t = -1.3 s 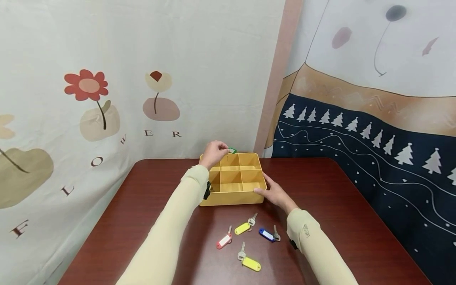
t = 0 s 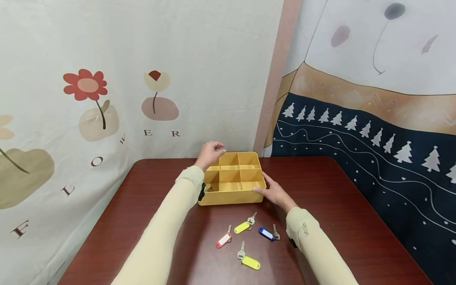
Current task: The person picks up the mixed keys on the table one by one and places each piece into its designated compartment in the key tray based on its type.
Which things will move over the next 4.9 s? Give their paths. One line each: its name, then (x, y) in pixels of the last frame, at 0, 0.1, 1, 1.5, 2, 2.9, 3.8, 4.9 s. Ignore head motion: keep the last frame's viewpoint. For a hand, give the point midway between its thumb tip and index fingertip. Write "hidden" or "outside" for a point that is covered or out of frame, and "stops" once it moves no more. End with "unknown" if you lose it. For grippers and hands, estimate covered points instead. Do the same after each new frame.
left hand: (219, 149) (219, 149) (221, 164) (220, 176) (219, 189) (224, 228) (225, 239) (222, 231)

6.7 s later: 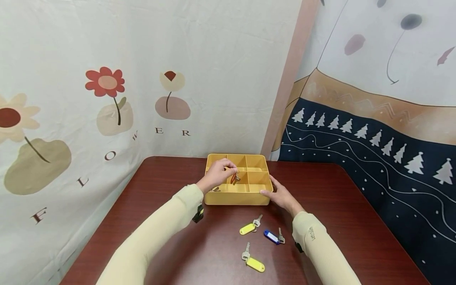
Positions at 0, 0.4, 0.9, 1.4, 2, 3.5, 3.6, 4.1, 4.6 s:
key with red tag: (234, 178) (234, 177) (239, 190) stops
left hand: (231, 171) (231, 169) (227, 168) (219, 169) (208, 176) (206, 180) stops
right hand: (259, 182) (259, 182) (259, 182) (259, 182) (259, 182) (273, 198) (273, 203) (277, 223) (273, 236)

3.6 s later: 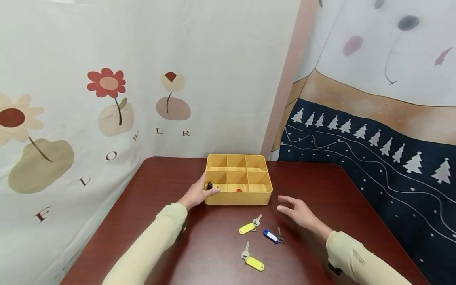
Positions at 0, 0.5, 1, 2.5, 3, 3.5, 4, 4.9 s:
key with blue tag: (272, 236) (272, 236) (272, 236) (274, 225) (274, 212) (275, 193) (276, 179) (269, 162)
right hand: (273, 202) (277, 223) (272, 235) (268, 231) (269, 206) (272, 185) (273, 170) (267, 155)

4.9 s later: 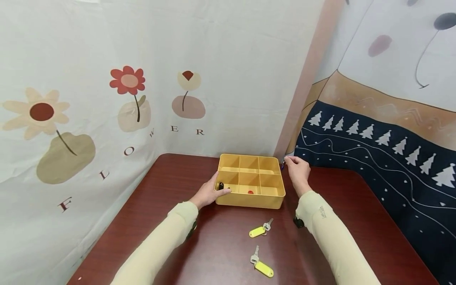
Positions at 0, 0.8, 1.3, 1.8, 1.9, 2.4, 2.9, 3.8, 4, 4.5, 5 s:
key with blue tag: (283, 165) (275, 164) (270, 172) hidden hidden hidden hidden hidden hidden hidden hidden
right hand: (281, 157) (272, 156) (269, 156) (275, 158) (276, 158) (276, 163) (274, 171) (261, 198) (259, 210) (255, 238) (253, 252)

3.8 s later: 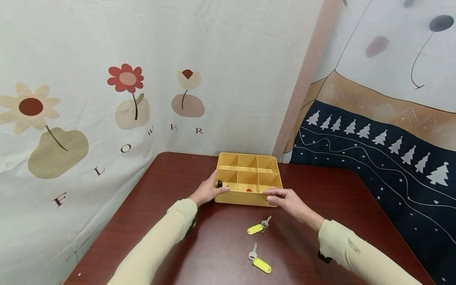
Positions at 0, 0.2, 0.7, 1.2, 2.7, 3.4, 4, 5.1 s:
key with yellow tag: (259, 262) (259, 262) (259, 262) (259, 262) (259, 261) (258, 262) (254, 242) (260, 193)
right hand: (260, 197) (257, 209) (253, 237) (251, 251) (246, 255) (246, 263) (246, 240) (257, 186)

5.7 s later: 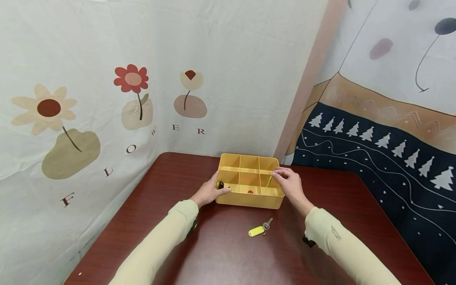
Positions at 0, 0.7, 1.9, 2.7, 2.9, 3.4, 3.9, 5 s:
key with yellow tag: (270, 180) (269, 191) stops
right hand: (266, 174) (272, 170) (277, 179) (280, 194) (277, 200) (264, 216) (258, 224) (257, 222)

